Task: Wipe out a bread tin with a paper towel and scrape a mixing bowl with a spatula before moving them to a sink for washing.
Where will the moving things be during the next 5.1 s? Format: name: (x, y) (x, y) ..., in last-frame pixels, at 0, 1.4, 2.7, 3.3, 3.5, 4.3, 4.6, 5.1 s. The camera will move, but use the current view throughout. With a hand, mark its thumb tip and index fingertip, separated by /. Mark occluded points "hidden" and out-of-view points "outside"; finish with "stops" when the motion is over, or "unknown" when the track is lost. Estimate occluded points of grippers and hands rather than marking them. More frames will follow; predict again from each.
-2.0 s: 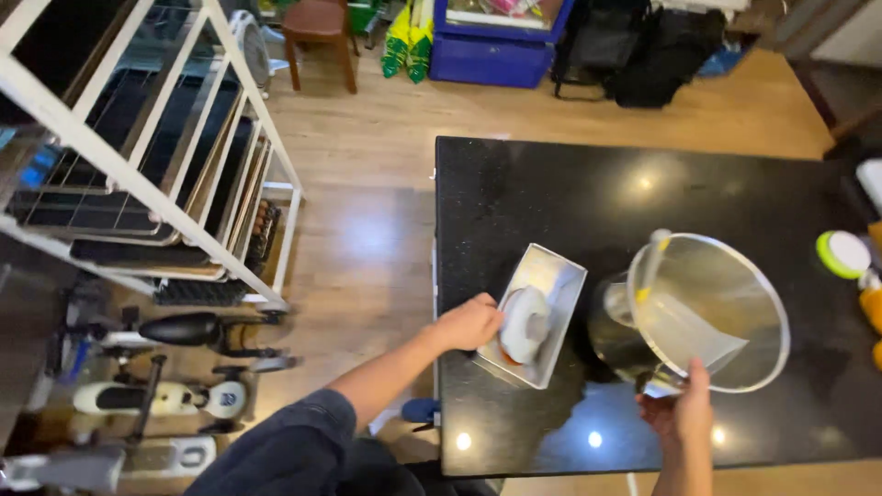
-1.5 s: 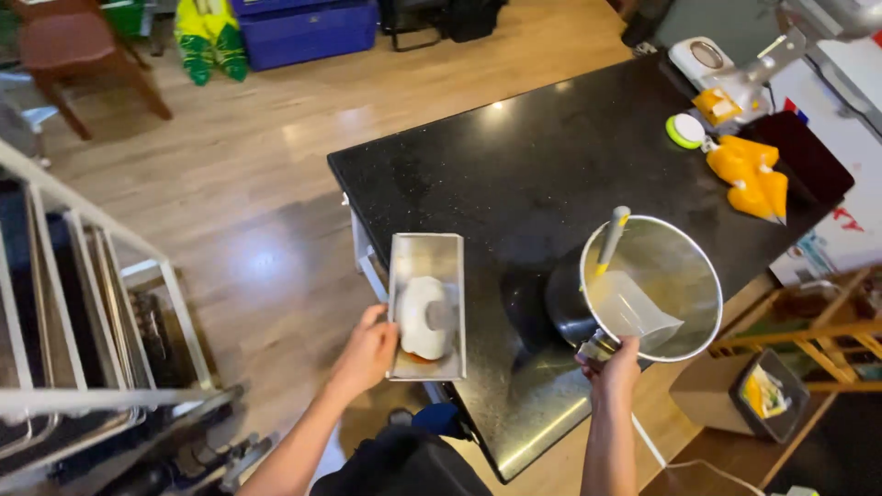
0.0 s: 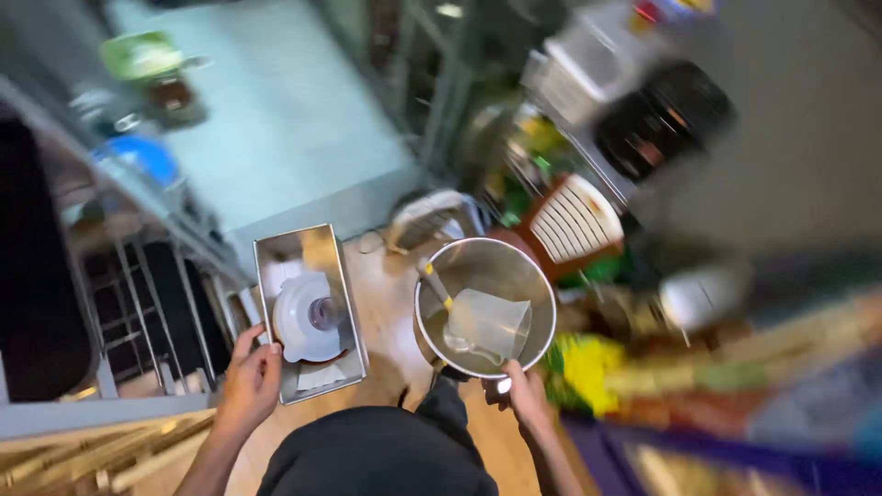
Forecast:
metal bread tin: (310, 314) (349, 269) hidden (262, 164) (228, 118) (156, 33) outside outside
large steel mixing bowl: (485, 309) (228, 160) (321, 130) (294, 164) (284, 149) (262, 108) (269, 70) outside
sliding glass door: (276, 124) (276, 124) (276, 124) outside outside outside hidden hidden
left hand: (276, 351)/(281, 353) (391, 287)/(403, 285) unknown
right hand: (507, 362)/(493, 374) (240, 107)/(260, 111) (332, 88)/(350, 93) (319, 155)/(339, 171) (304, 169)/(321, 188) (240, 112)/(222, 131) (274, 74)/(258, 88) outside

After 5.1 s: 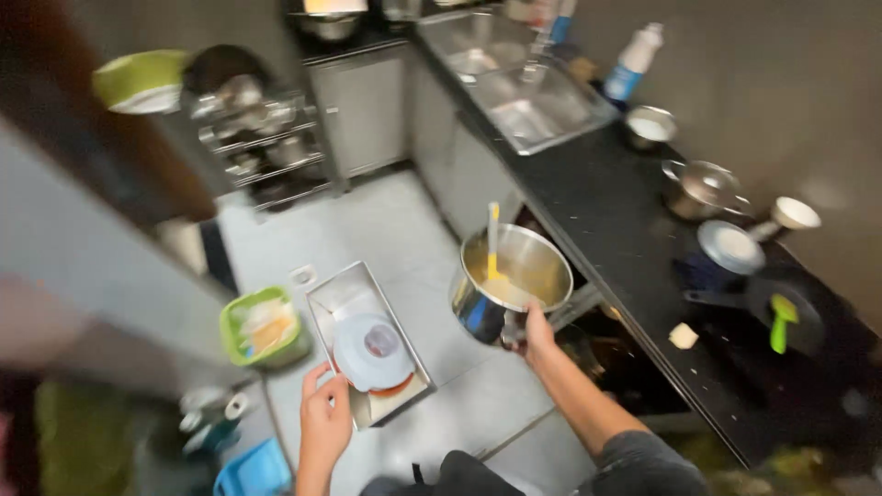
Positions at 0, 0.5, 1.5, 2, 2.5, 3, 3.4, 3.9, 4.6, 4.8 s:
metal bread tin: (369, 344) (484, 185) (551, 155) (553, 132) (554, 163) (556, 177) (561, 192) (561, 200) (579, 136) (579, 136)
large steel mixing bowl: (513, 281) (615, 158) (630, 101) stops
white plastic funnel nested in a brown dish: (372, 353) (372, 353) (372, 353) (372, 353) (372, 353) (570, 238) (579, 219) (530, 96) (538, 148) (536, 154)
beige paper towel: (386, 401) (386, 401) (386, 401) (386, 401) (386, 401) (386, 401) (386, 401) (386, 401) (386, 401) (535, 183)
left hand: (344, 383)/(349, 384) (456, 190)/(456, 200) (538, 166)/(553, 161) (533, 143)/(556, 140) (554, 142)/(569, 144) (558, 182)/(559, 172) (565, 182)/(574, 171) (523, 94)/(521, 83) (536, 157)/(530, 147) (531, 158)/(519, 154)
right hand: (527, 304)/(516, 314) (616, 186)/(603, 192) (638, 143)/(624, 151) (654, 151)/(625, 170) (581, 207)/(583, 223) (587, 220)/(589, 231) (593, 221)/(593, 234) (593, 229)/(595, 244) (554, 161)/(558, 169) (537, 176)/(549, 192)

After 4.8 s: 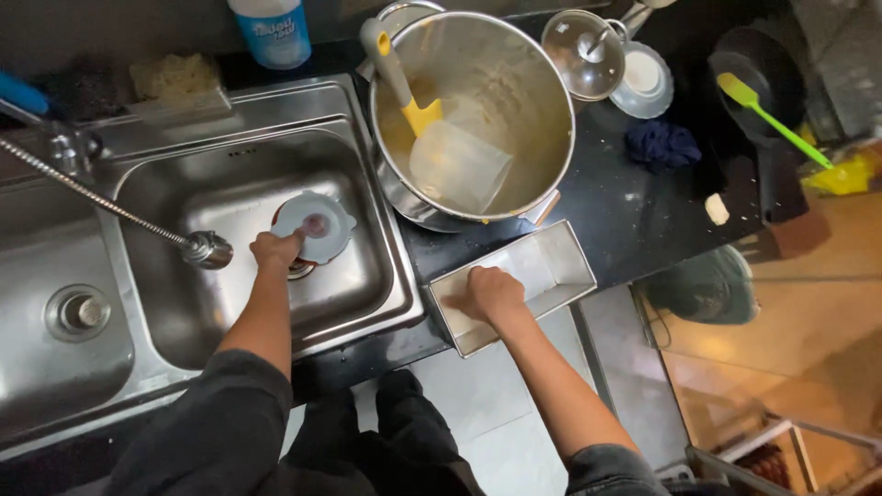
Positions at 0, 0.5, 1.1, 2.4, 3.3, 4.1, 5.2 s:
large steel mixing bowl: (471, 121) (471, 121) (471, 121) (471, 121) (471, 121) (465, 144) (482, 148)
yellow spatula with grey handle: (401, 85) (401, 85) (401, 85) (401, 85) (401, 85) (401, 85) (420, 94)
beige paper towel: (460, 306) (489, 284) (482, 343) (444, 344) (338, 265) hidden (860, 58)
left hand: (304, 229)/(277, 240) (300, 252)/(288, 242) (296, 303)/(285, 289) (417, 297)/(410, 279) (425, 185)/(359, 180) (377, 163)/(336, 162) (447, 69)/(423, 77)
right hand: (450, 300)/(476, 285) (500, 274)/(509, 267) (477, 266)/(488, 262) (453, 223)/(431, 208) (372, 158)/(345, 156) (538, 92)/(535, 83) (687, 38)/(676, 50)

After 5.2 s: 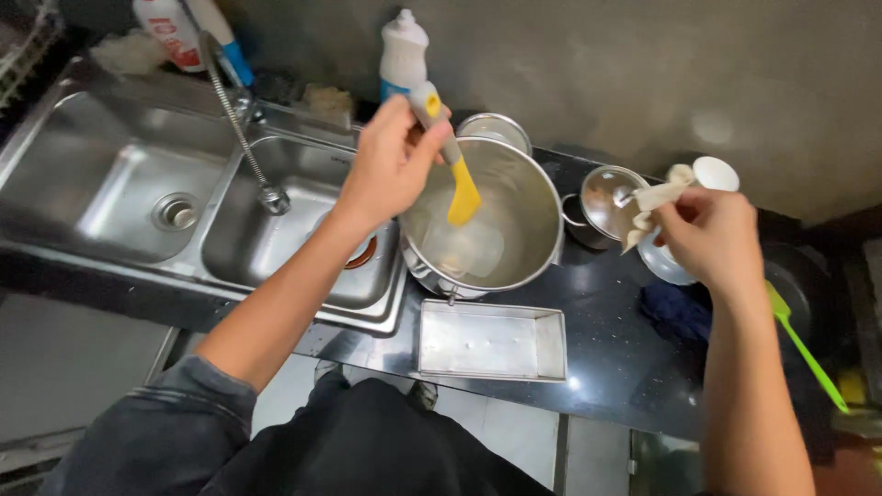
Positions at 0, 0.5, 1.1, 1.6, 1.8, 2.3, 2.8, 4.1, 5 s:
yellow spatula with grey handle: (451, 158) (314, 228) (300, 225) stops
clear plastic measuring jug: (466, 248) (466, 248) (474, 247) (502, 206) (411, 128) (336, 258) stops
beige paper towel: (659, 203) (636, 177) (588, 212) (645, 266) (632, 250) (517, 209) (469, 250) (413, 238) (410, 212)
left hand: (447, 134)/(436, 135) (287, 235)/(280, 216) (472, 218)/(467, 214) (475, 184)/(483, 180) (369, 137)/(362, 124) (340, 255)/(333, 239) (418, 173)/(412, 186) (412, 178)/(405, 192) (394, 183)/(388, 195)
right hand: (661, 203)/(656, 211) (633, 183)/(626, 182) (597, 211)/(592, 211) (653, 263)/(645, 261) (638, 253)/(628, 250) (524, 219)/(519, 209) (480, 242)/(486, 237) (416, 248)/(416, 242) (426, 227)/(400, 203)

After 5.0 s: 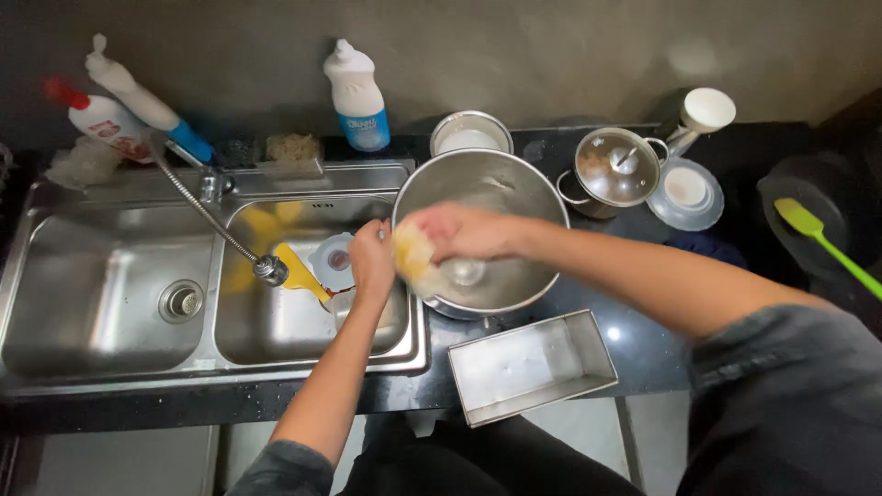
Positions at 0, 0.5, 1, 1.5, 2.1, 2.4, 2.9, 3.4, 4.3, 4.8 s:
large steel mixing bowl: (478, 236) (474, 225) (477, 223) (472, 224) (467, 214) (470, 213) (475, 213) (477, 243) stops
beige paper towel: (413, 255) (541, 193) (500, 217) (458, 221) (498, 250) (515, 263) (604, 352) outside hidden hidden
left hand: (386, 220)/(384, 233) (393, 204)/(391, 224) (399, 193)/(395, 214) (404, 188)/(401, 206) (402, 189)/(402, 209) (401, 186)/(401, 208) (406, 201)/(408, 228) (442, 330)/(441, 345) (440, 398)/(441, 411) (349, 332)/(357, 349)
right hand: (434, 265)/(400, 249) (555, 182)/(543, 169) (505, 208)/(495, 204) (481, 226)/(453, 220) (510, 223)/(518, 219) (513, 244)/(512, 245) (597, 369)/(593, 357) outside outside (550, 361)/(551, 369)

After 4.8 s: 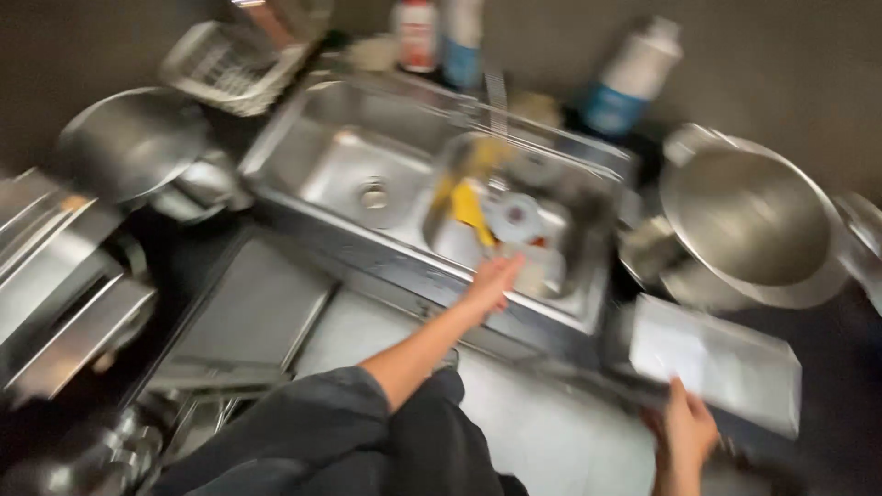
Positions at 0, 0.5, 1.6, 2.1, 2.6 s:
left hand: (520, 259)/(513, 279) (473, 216)/(474, 234) (369, 390)/(350, 407) (371, 370)/(354, 388) (456, 307)/(458, 324)
right hand: (675, 381)/(666, 391) (564, 306)/(565, 311) (583, 261)/(545, 264) (564, 259)/(530, 261) (546, 283)/(516, 284)

